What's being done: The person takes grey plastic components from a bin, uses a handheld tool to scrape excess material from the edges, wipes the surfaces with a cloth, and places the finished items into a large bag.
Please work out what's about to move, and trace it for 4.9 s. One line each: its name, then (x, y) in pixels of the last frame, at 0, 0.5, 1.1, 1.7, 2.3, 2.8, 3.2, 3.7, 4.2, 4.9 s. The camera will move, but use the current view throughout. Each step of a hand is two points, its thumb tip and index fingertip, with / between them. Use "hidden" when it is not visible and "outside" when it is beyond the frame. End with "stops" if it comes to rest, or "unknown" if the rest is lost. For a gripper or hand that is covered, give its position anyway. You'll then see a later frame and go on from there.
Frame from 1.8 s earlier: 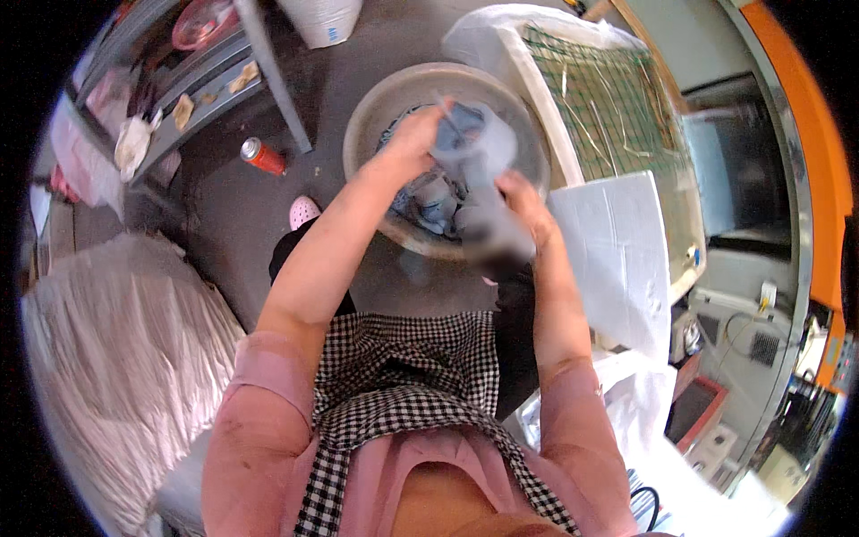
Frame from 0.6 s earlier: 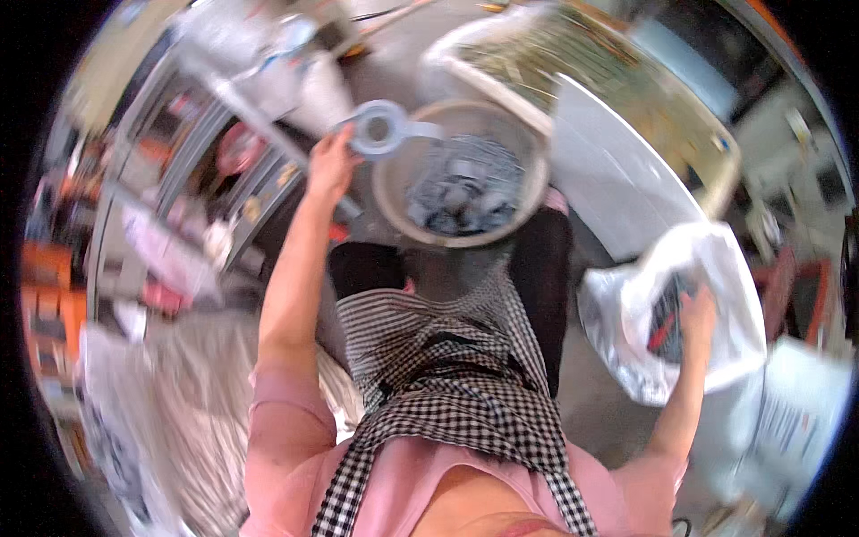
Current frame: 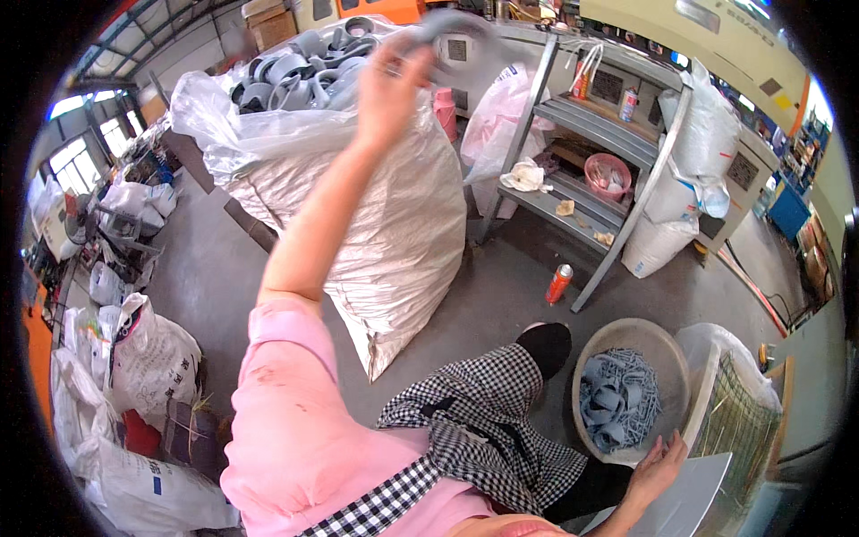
grey plastic jug top with handle: (454, 47) (228, 32) hidden hidden hidden hidden hidden hidden hidden hidden
yellowish wiping cloth: (604, 238) (604, 238) (604, 238) (604, 238) (604, 238) (604, 238) (604, 238) (605, 236) (614, 256) (605, 270)
left hand: (433, 55)/(423, 43) (225, 41)/(204, 55) (239, 71)/(231, 72) (313, 30)/(321, 16) unknown
right hand: (663, 443)/(677, 434) (654, 429)/(664, 418) (650, 416)/(658, 413) (624, 372)/(631, 361) (680, 397)/(692, 369) (626, 462)/(630, 458) (611, 474)/(618, 462) (630, 439)/(634, 431) (629, 291)/(633, 282) (617, 272)/(615, 275)

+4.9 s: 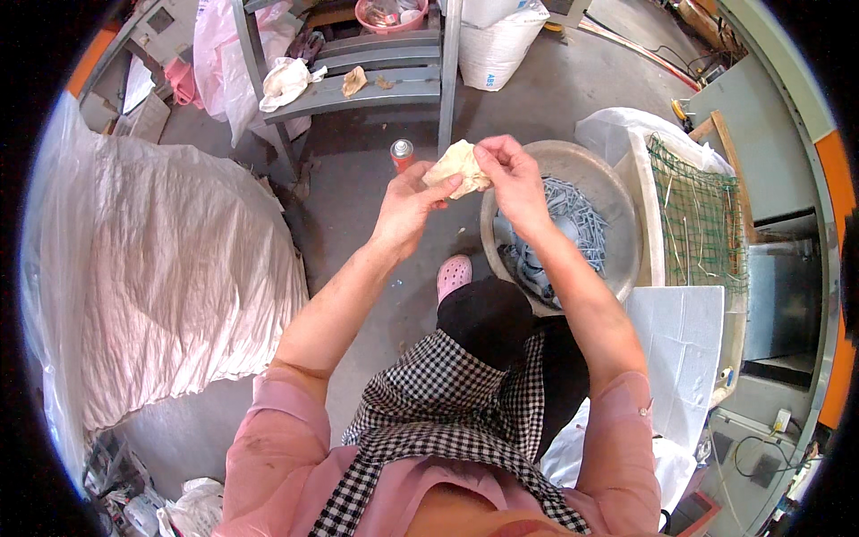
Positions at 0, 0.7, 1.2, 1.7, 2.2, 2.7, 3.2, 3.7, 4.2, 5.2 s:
yellowish wiping cloth: (458, 168) (384, 149) (387, 144) (393, 141) (394, 144) (399, 140) (398, 141) (397, 142) (393, 143) (456, 198)
left hand: (458, 179)/(453, 171) (379, 157)/(374, 152) (386, 151)/(383, 144) (392, 151)/(390, 146) (389, 154)/(388, 148) (391, 151)/(391, 145) (389, 152)/(390, 147) (389, 153)/(389, 149) (382, 155)/(382, 150) (429, 200)/(432, 200)
right hand: (478, 151)/(477, 155) (554, 244)/(554, 244) (476, 196)/(478, 186) (398, 151)/(409, 147) (397, 155)/(409, 148) (395, 152)/(409, 148) (396, 154)/(408, 148) (397, 153)/(409, 149) (393, 150)/(403, 149) (550, 256)/(560, 267)

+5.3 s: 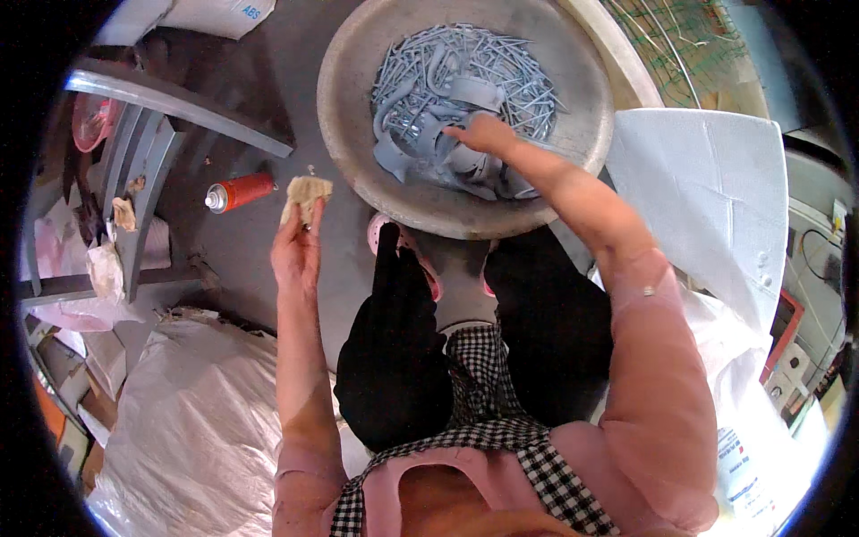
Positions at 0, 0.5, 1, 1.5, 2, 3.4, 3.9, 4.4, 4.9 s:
yellowish wiping cloth: (306, 197) (295, 194) (186, 408) (208, 480) (221, 479) stops
grey plastic jug top with handle: (463, 137) (461, 161) (334, 401) (276, 454) (259, 465) (240, 444) (256, 466) (253, 471) (258, 480)
left hand: (291, 209)/(299, 194) (277, 215)/(282, 191) (196, 426)/(178, 401) (217, 488)/(202, 477) (230, 487)/(218, 478) (235, 488)/(223, 479) (237, 487)/(225, 478) (236, 481)/(224, 470) (235, 486)/(224, 478)
right hand: (453, 137)/(479, 138) (478, 169)/(465, 105) (347, 394)/(271, 389) (287, 450)/(225, 449) (270, 451)/(206, 473) (250, 462)/(220, 412) (260, 483)/(222, 434) (242, 474)/(218, 450) (246, 483)/(219, 461)

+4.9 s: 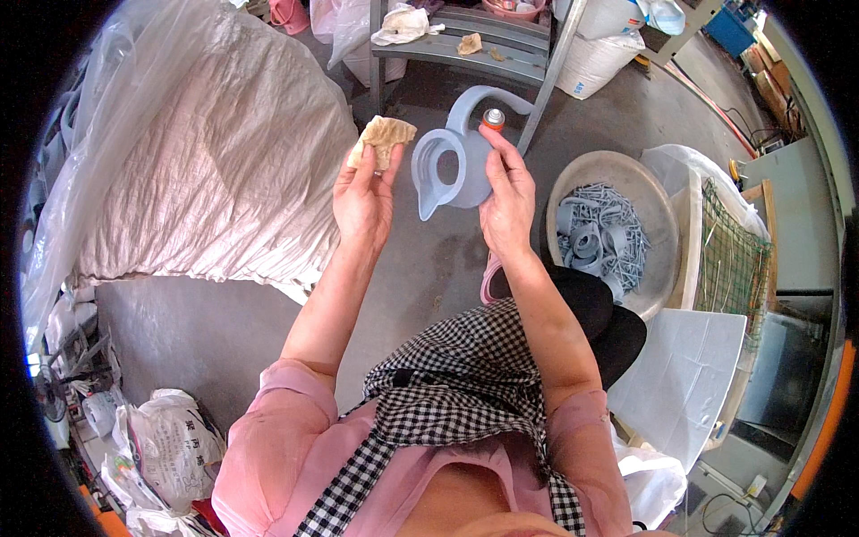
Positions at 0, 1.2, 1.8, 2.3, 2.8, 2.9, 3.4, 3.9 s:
yellowish wiping cloth: (383, 140) (403, 175) (489, 181) (487, 194) (419, 147) (444, 158) (495, 183) (374, 210)
grey plastic jug top with handle: (452, 168) (490, 187) (496, 200) (504, 189) (499, 193) (496, 194) (511, 191) (457, 100)
left hand: (364, 150)/(374, 137) (386, 201)/(396, 170) (456, 206)/(480, 173) (460, 228)/(489, 188) (408, 164)/(420, 136) (436, 179)/(448, 146) (456, 220)/(489, 184) (372, 233)/(369, 201)
right hand: (496, 152)/(485, 131) (521, 162)/(489, 140) (513, 167)/(481, 144) (531, 165)/(503, 142) (532, 168)/(501, 144) (530, 168)/(499, 144) (538, 164)/(519, 145) (517, 64)/(499, 46)

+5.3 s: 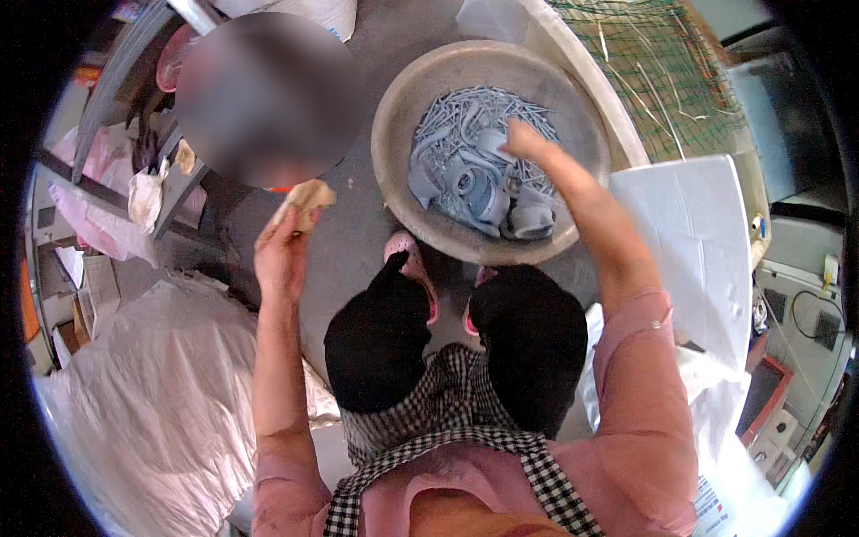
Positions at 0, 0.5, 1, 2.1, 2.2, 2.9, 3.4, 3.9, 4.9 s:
yellowish wiping cloth: (305, 203) (377, 130) (395, 119) (461, 137) (461, 139) (402, 111) (439, 118) (409, 118) (465, 131)
grey plastic jug top with handle: (497, 144) (518, 138) (493, 153) (483, 148) (485, 148) (474, 167) (473, 168) (473, 162) (475, 160)
left hand: (290, 207)/(301, 196) (362, 132)/(371, 126) (379, 124)/(388, 115) (437, 158)/(457, 131) (441, 159)/(462, 133) (403, 128)/(405, 105) (430, 149)/(444, 120) (408, 135)/(409, 113) (446, 157)/(462, 128)
right hand: (503, 149)/(514, 123) (524, 143)/(520, 119) (507, 167)/(502, 130) (508, 165)/(498, 122) (508, 164)/(499, 122) (493, 167)/(485, 135) (491, 167)/(482, 138) (489, 160)/(486, 136) (476, 156)/(481, 146)

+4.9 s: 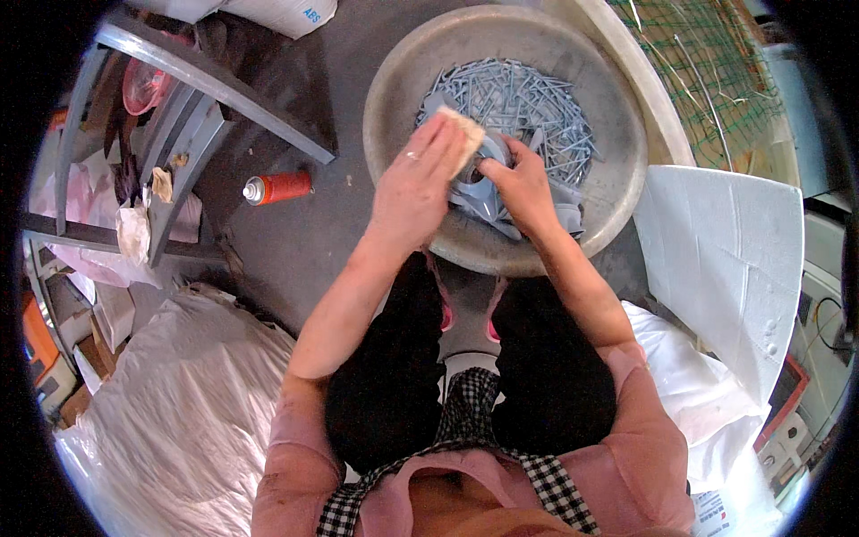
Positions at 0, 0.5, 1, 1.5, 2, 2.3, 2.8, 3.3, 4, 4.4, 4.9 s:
yellowish wiping cloth: (463, 136) (469, 130) (383, 123) (484, 181) (482, 177) (389, 133) (368, 104) (374, 147) (372, 148) (377, 144) (402, 133)
grey plastic jug top with handle: (481, 164) (476, 167) (472, 139) (482, 126) (478, 126) (484, 155) (511, 192) (580, 140) hidden hidden (575, 157)
grey plastic jug top with handle: hidden hidden hidden hidden hidden hidden hidden (563, 193) (570, 161) (524, 170) (500, 180)
left hand: (441, 170)/(459, 132) (440, 161)/(462, 126) (377, 139)/(376, 114) (467, 198)/(485, 172) (466, 200)/(486, 175) (392, 161)/(399, 129) (363, 124)/(368, 94) (361, 152)/(368, 142) (353, 152)/(360, 142) (358, 150)/(365, 137) (392, 146)/(395, 123)
right hand: (481, 162)/(487, 144) (469, 155)/(474, 147) (503, 117)/(480, 135) (494, 124)/(513, 113) (493, 127)/(505, 111) (496, 168)/(503, 118) (527, 201)/(506, 154) (589, 145)/(593, 118) (570, 166)/(570, 150) (553, 140)/(532, 123) (523, 142)/(507, 146)

